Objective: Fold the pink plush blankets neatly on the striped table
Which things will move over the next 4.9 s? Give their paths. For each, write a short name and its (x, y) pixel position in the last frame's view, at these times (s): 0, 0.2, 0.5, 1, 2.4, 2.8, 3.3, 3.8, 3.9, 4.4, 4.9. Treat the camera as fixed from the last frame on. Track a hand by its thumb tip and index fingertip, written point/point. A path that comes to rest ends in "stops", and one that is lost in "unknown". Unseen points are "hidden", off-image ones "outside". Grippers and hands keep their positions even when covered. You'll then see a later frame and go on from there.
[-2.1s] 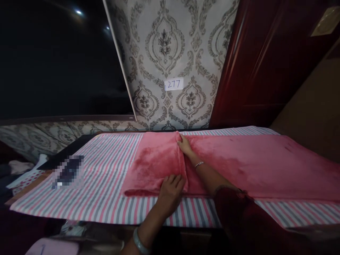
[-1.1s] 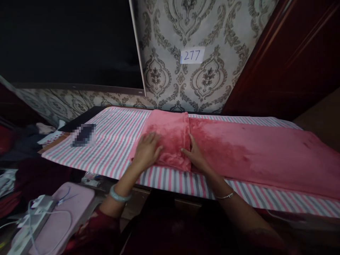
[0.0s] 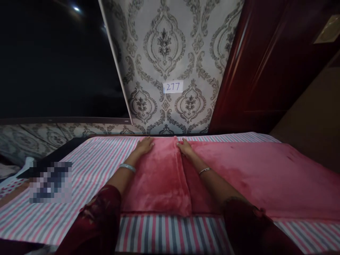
pink plush blanket: (226, 176) (224, 175) (221, 177) (220, 176) (217, 177) (222, 178) (227, 177) (227, 179) (227, 178) (224, 177) (230, 180)
left hand: (152, 144)/(153, 139) (153, 142)/(152, 138) (154, 145)/(152, 141) (155, 145)/(152, 140) (153, 148)/(150, 142) (151, 153)/(149, 146) (157, 170)/(153, 159) (148, 180)/(147, 166) (162, 188)/(161, 171) (146, 196)/(140, 180) (163, 174)/(164, 161)
right hand: (176, 142)/(181, 138) (175, 137)/(179, 135) (177, 144)/(179, 137) (169, 141)/(174, 130) (172, 150)/(171, 143) (174, 150)/(173, 141) (173, 168)/(171, 158) (174, 172)/(172, 160) (173, 182)/(171, 167) (173, 191)/(171, 174) (177, 172)/(176, 158)

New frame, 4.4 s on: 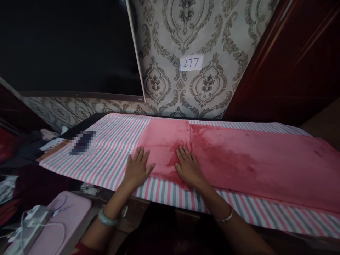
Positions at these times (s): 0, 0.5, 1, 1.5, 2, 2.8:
left hand: (152, 163)/(148, 151) (169, 148)/(171, 137) (167, 147)/(165, 137) (155, 136)/(154, 129) (176, 128)/(176, 123) (154, 136)/(152, 128)
right hand: (177, 163)/(176, 150) (182, 149)/(183, 136) (182, 151)/(181, 140) (183, 137)/(183, 127) (181, 131)/(181, 125) (182, 130)/(184, 124)

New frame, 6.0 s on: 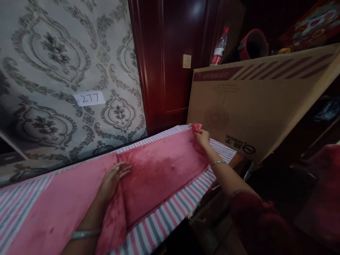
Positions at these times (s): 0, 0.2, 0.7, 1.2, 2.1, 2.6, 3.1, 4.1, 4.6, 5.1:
pink plush blanket: (130, 186) (126, 187) (127, 193) (131, 195) (130, 192) (128, 190) (131, 185) (148, 176) (132, 188) (130, 191)
left hand: (120, 166)/(126, 164) (117, 165)/(123, 163) (130, 162)/(130, 163) (143, 145)/(141, 143) (137, 149)/(129, 143) (138, 147)/(135, 142) (139, 141)/(137, 142) (168, 136)/(166, 139) (143, 144)/(144, 145) (140, 147)/(139, 146)
right hand: (190, 131)/(190, 134) (174, 150)/(170, 149) (167, 171)/(164, 173) (173, 187)/(160, 181) (167, 194)/(155, 179) (195, 174)/(188, 157) (199, 172)/(194, 161) (201, 170)/(196, 161) (202, 171)/(200, 160) (158, 201)/(151, 187)

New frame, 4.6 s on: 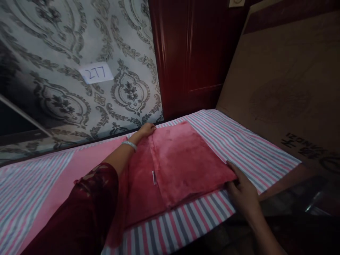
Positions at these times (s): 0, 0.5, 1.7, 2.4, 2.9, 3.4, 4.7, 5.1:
pink plush blanket: (138, 177) (137, 180) (140, 183) (137, 180) (140, 179) (138, 178) (147, 174) (145, 179)
left hand: (155, 129)/(157, 130) (152, 132)/(152, 130) (161, 144)/(159, 135) (128, 159)/(126, 149) (130, 162)/(127, 151) (130, 162)/(128, 151) (62, 187)/(61, 179) (60, 194)/(63, 176)
right hand: (229, 178)/(227, 162) (163, 203)/(157, 184) (158, 190)/(155, 172) (157, 168)/(155, 154) unknown

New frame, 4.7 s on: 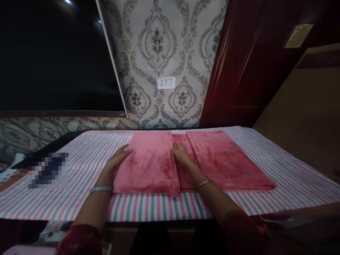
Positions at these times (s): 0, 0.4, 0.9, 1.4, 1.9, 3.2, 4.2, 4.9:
left hand: (132, 148)/(128, 145) (136, 151)/(131, 143) (133, 151)/(130, 143) (134, 151)/(130, 146) (135, 154)/(131, 146) (173, 132)/(169, 134) (172, 137)/(171, 130) (192, 165)/(192, 170)

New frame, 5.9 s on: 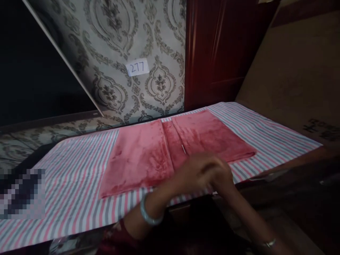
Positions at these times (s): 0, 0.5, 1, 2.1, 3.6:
pink plush blanket: (173, 150) (174, 151) (172, 148) (167, 152) (165, 150)
left hand: (212, 164)/(216, 169) (173, 124)/(174, 124) unknown

